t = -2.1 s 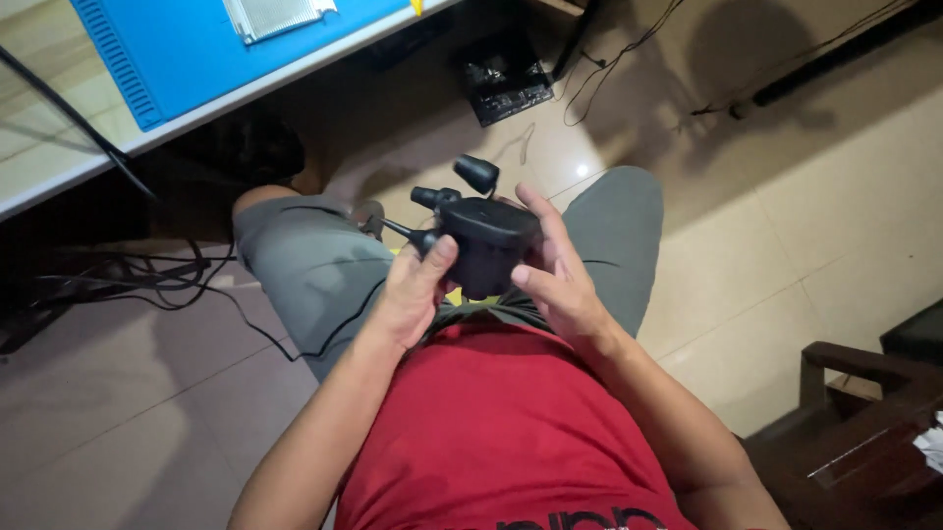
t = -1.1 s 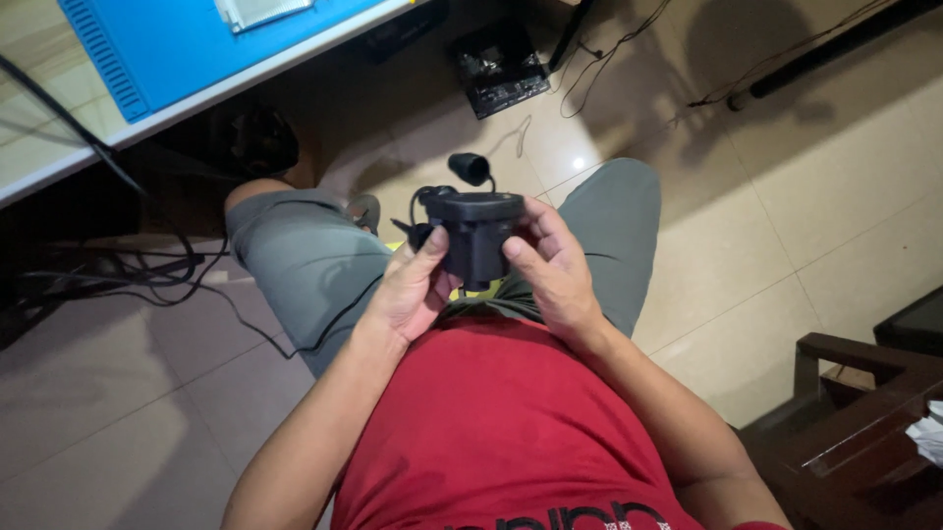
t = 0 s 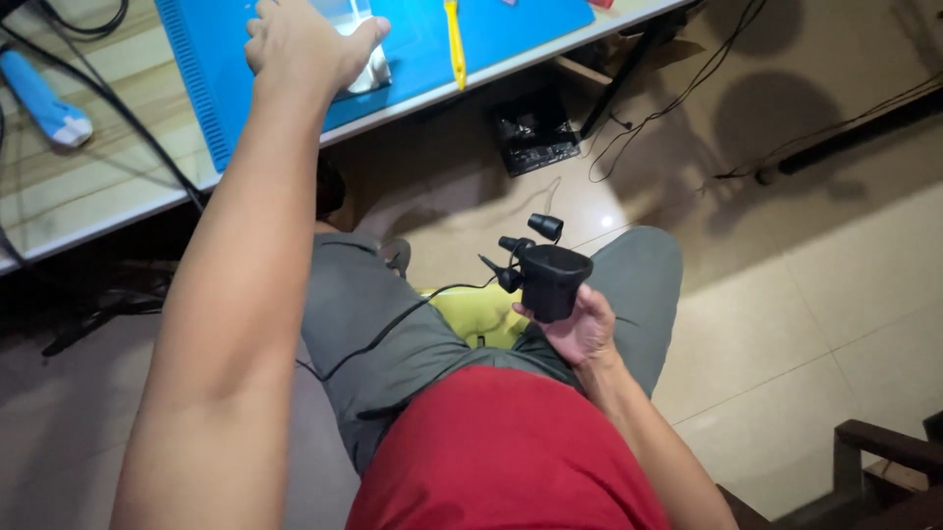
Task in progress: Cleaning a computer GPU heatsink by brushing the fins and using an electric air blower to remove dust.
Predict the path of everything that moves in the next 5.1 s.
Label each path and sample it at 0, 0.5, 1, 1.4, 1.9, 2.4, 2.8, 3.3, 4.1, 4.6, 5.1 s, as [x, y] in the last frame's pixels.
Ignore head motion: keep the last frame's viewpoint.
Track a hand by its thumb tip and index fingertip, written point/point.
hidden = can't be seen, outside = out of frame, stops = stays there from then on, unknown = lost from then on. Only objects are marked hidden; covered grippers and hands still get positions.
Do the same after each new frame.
black electric air blower: [553, 280] [551, 280] [555, 294] [536, 303] [511, 270] [518, 273] [490, 303] [514, 262] [567, 275] [627, 315] [594, 297]
silver finned GPU heatsink: [354, 41] [367, 50] [399, 202] [448, 221] [459, 231] [458, 233] [442, 226] [441, 236] [433, 214] [506, 222] [498, 214]
left hand: [378, 23]/outside [361, 24]/[324, 7] [413, 214]/[419, 170] [445, 210]/[453, 198] [427, 210]/[463, 213] [433, 210]/[465, 211] [398, 203]/[449, 198] [408, 204]/[448, 202] [377, 199]/[452, 175] [429, 187]/[536, 167] [421, 176]/[531, 160]
right hand: [581, 290]/[546, 257] [575, 296]/[550, 259] [583, 310]/[546, 262] [550, 338]/[549, 265] [528, 291]/[526, 232] [538, 290]/[527, 247] [505, 324]/[497, 262] [533, 281]/[528, 232] [582, 296]/[567, 240] [661, 358]/[638, 282] [627, 324]/[614, 265]

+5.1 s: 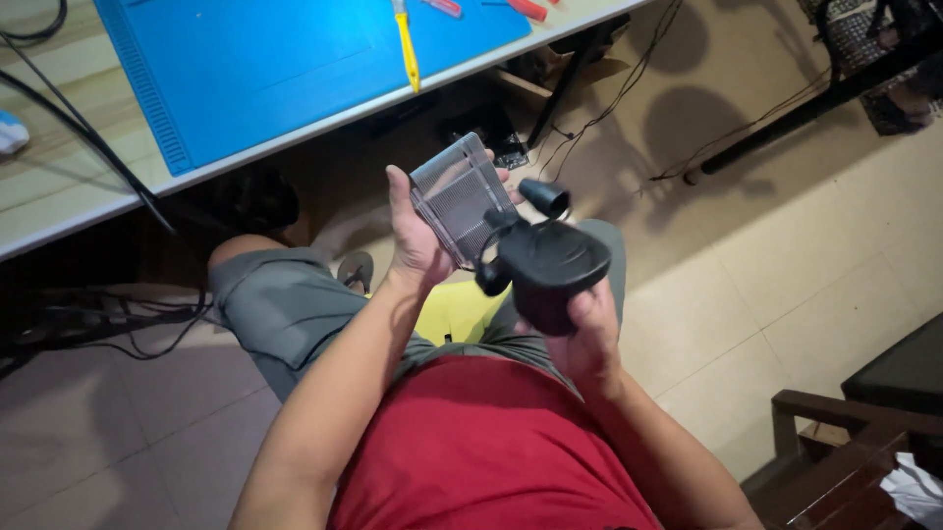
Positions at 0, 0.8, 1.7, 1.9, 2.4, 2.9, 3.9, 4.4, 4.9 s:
black electric air blower: [553, 274] [546, 251] [520, 283] [543, 261] [494, 312] [495, 304] [515, 275] [516, 271] [493, 309]
silver finned GPU heatsink: [461, 200] [458, 221] [458, 218] [445, 218] [409, 185] [429, 210] [402, 218] [402, 227] [395, 215]
left hand: [386, 169]/[487, 154] [400, 196]/[477, 184] [414, 191]/[477, 195] [385, 190]/[459, 180] [321, 174]/[425, 138] [356, 184]/[460, 167] [330, 195]/[429, 173] [319, 204]/[422, 179] [318, 186]/[394, 168]
right hand: [583, 294]/[568, 244] [578, 266]/[552, 220] [557, 302]/[525, 246] [575, 280]/[541, 235] [515, 333]/[506, 267] [521, 325]/[515, 256] [543, 289]/[521, 242] [547, 287]/[524, 237] [527, 325]/[506, 257]

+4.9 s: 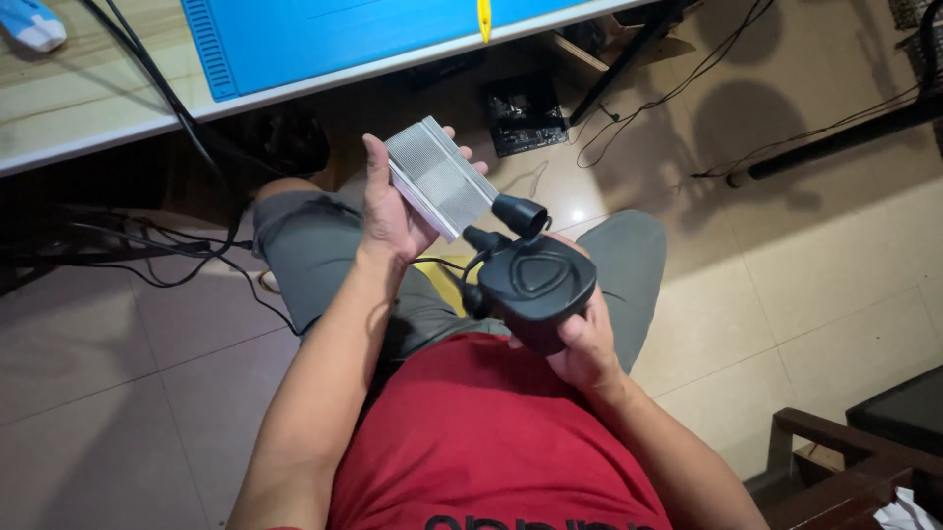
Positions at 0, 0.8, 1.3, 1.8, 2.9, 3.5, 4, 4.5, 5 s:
black electric air blower: [536, 291] [537, 280] [541, 263] [547, 268] [552, 278] [555, 279] [528, 300] [547, 288] [556, 287]
silver finned GPU heatsink: [439, 177] [450, 181] [442, 168] [466, 182] [438, 183] [454, 183] [453, 186] [445, 195] [447, 206]
left hand: [364, 134]/[444, 125] [396, 135]/[454, 147] [502, 188]/[425, 144] [518, 222]/[468, 138] [472, 163]/[412, 153] [457, 156]/[457, 173] [406, 146]/[479, 171] [396, 144]/[471, 171] [411, 158]/[476, 179]
right hand: [572, 314]/[556, 238] [561, 315]/[552, 233] [568, 283]/[564, 229] [576, 290]/[564, 233] [579, 299]/[566, 246] [579, 304]/[575, 246] [560, 339]/[545, 241] [579, 333]/[554, 243] [612, 315]/[582, 240]

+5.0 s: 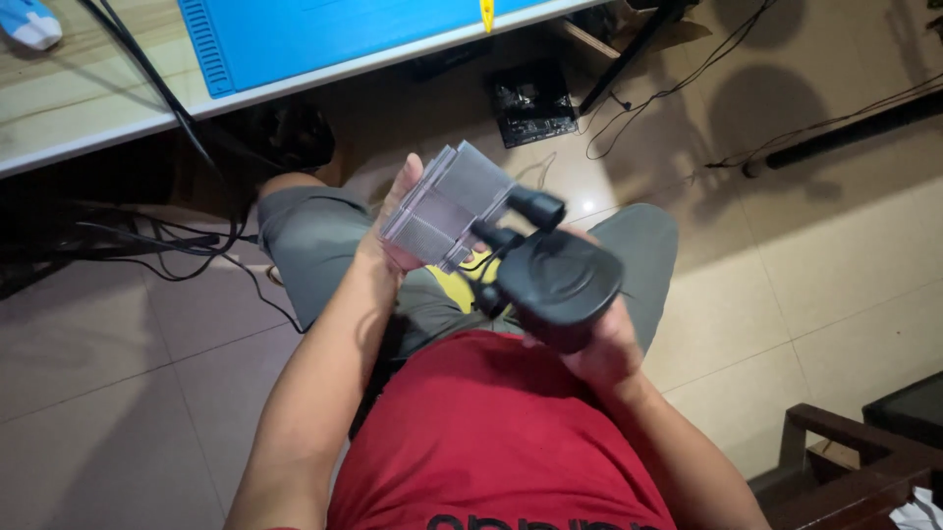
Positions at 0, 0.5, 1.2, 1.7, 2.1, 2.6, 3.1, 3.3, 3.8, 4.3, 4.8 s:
black electric air blower: [560, 289] [566, 284] [586, 267] [572, 281] [543, 297] [545, 291] [566, 272] [545, 282] [545, 287] [522, 284] [555, 292]
silver finned GPU heatsink: [449, 205] [446, 201] [452, 227] [442, 210] [436, 185] [450, 187] [475, 211] [476, 208] [466, 192] [477, 192] [457, 188]
left hand: [413, 155]/[479, 177] [405, 152]/[478, 175] [441, 185]/[491, 211] [410, 166]/[478, 190] [387, 138]/[468, 165] [408, 140]/[474, 159] [466, 163]/[509, 182] [464, 159]/[507, 178] [438, 144]/[487, 155] [457, 156]/[508, 170] [421, 142]/[486, 161]
right hand: [616, 318]/[587, 240] [610, 315]/[583, 232] [635, 291]/[595, 228] [620, 301]/[579, 244] [589, 311]/[551, 249] [597, 304]/[557, 252] [617, 291]/[572, 237] [592, 302]/[550, 251] [592, 307]/[554, 251] [564, 305]/[535, 236] [610, 303]/[556, 271]

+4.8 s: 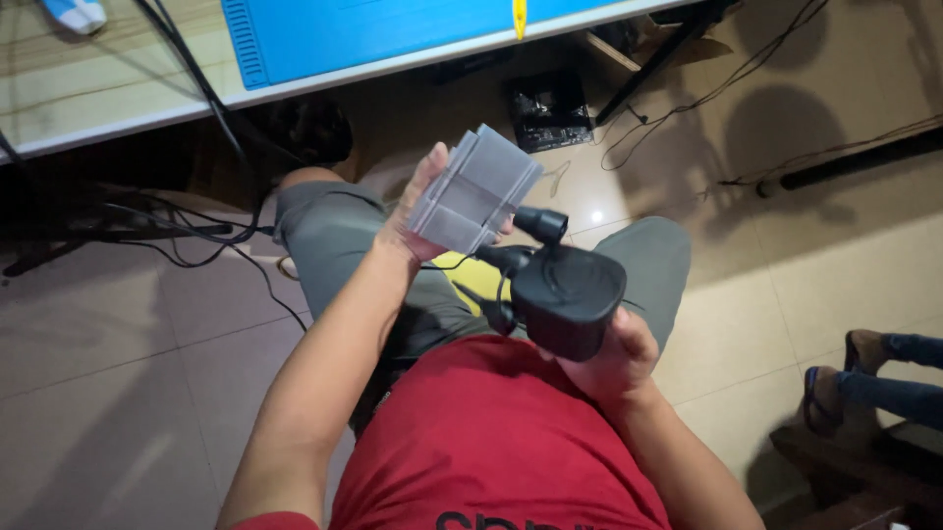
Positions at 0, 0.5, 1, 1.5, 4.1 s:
black electric air blower: [569, 299] [596, 293] [579, 293] [579, 292] hidden
silver finned GPU heatsink: [474, 191] [407, 101] outside outside [373, 9]
left hand: [441, 144]/[505, 167] [389, 73]/[433, 72] [440, 7]/outside [449, 17]/outside [102, 123]/[100, 153]
right hand: [623, 313]/[571, 278] [645, 297]/[583, 268] [612, 280]/[568, 270] [612, 281]/[566, 269] [623, 239]/[617, 227]

